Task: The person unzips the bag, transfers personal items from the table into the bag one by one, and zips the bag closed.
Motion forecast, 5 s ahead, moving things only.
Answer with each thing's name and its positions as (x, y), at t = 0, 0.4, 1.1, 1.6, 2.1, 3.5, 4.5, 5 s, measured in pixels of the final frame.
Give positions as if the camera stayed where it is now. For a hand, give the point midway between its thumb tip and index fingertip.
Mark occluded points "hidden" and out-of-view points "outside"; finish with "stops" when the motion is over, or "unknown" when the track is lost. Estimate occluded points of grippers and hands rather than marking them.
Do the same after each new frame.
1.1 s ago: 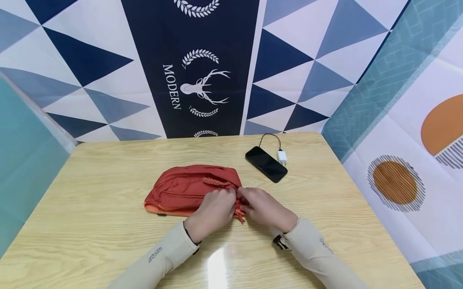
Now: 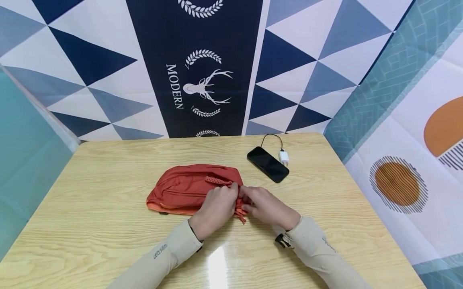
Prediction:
left hand: (241, 197) (242, 198) (240, 199) (238, 198) (233, 198) (203, 199) (166, 193) (184, 187)

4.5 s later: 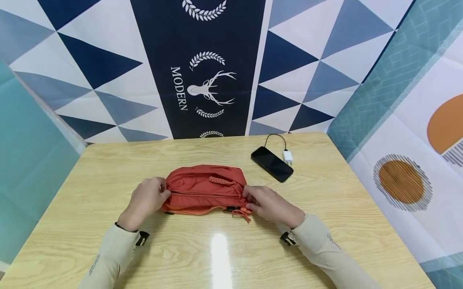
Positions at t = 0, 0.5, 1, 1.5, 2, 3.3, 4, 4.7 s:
left hand: (172, 194) (190, 187) (200, 192) (200, 183) (201, 174) (194, 170) (195, 172) (196, 173)
right hand: (252, 203) (252, 203) (254, 200) (248, 194) (220, 200) (258, 161) (281, 170) (277, 173)

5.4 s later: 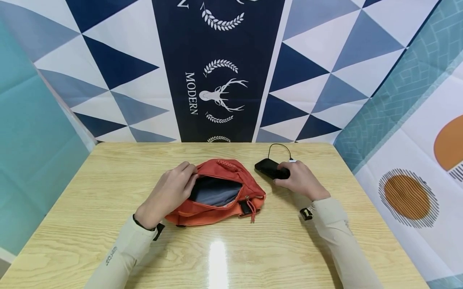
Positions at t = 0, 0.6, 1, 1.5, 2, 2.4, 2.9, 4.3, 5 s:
black smartphone: (273, 169) (267, 166) (258, 174) (242, 190) (226, 203) (218, 198) (217, 196) (216, 189) (215, 187)
right hand: (283, 176) (279, 174) (271, 183) (255, 198) (239, 210) (226, 211) (225, 210) (230, 212) (237, 203)

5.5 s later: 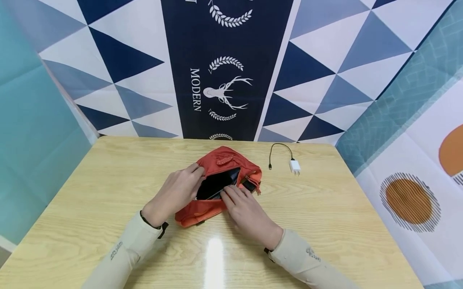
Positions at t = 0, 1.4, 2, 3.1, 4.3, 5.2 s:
white charger with black cable: (294, 165) (294, 165) (291, 156) (284, 161) (285, 165) (280, 172)
right hand: (233, 202) (265, 170) (293, 156) (290, 170) (291, 172) (283, 177)

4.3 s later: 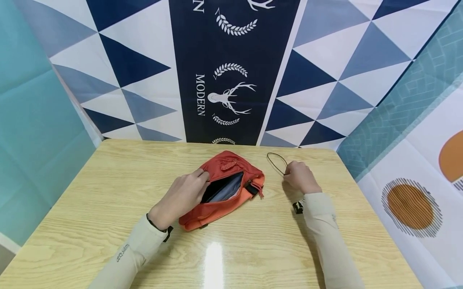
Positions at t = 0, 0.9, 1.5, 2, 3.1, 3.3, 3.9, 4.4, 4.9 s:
white charger with black cable: (287, 169) (284, 175) (268, 200) (241, 191) (235, 189) (231, 188) (227, 187) stops
right hand: (293, 176) (286, 181) (272, 204) (250, 196) (241, 192) (239, 194) (232, 191) stops

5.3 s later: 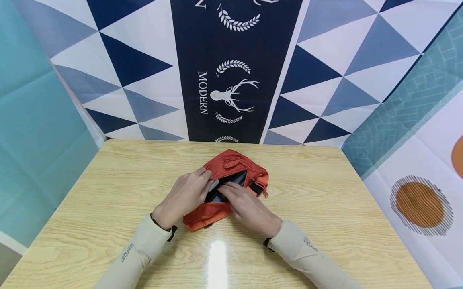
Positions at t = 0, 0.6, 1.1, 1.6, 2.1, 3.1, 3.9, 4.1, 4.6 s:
left hand: (218, 183) (214, 180) (207, 198) (204, 208) (203, 207) (202, 212) (201, 214) stops
right hand: (232, 194) (228, 202) (217, 206) (212, 211) (210, 211) (221, 199) (230, 193) (236, 188) (246, 178)

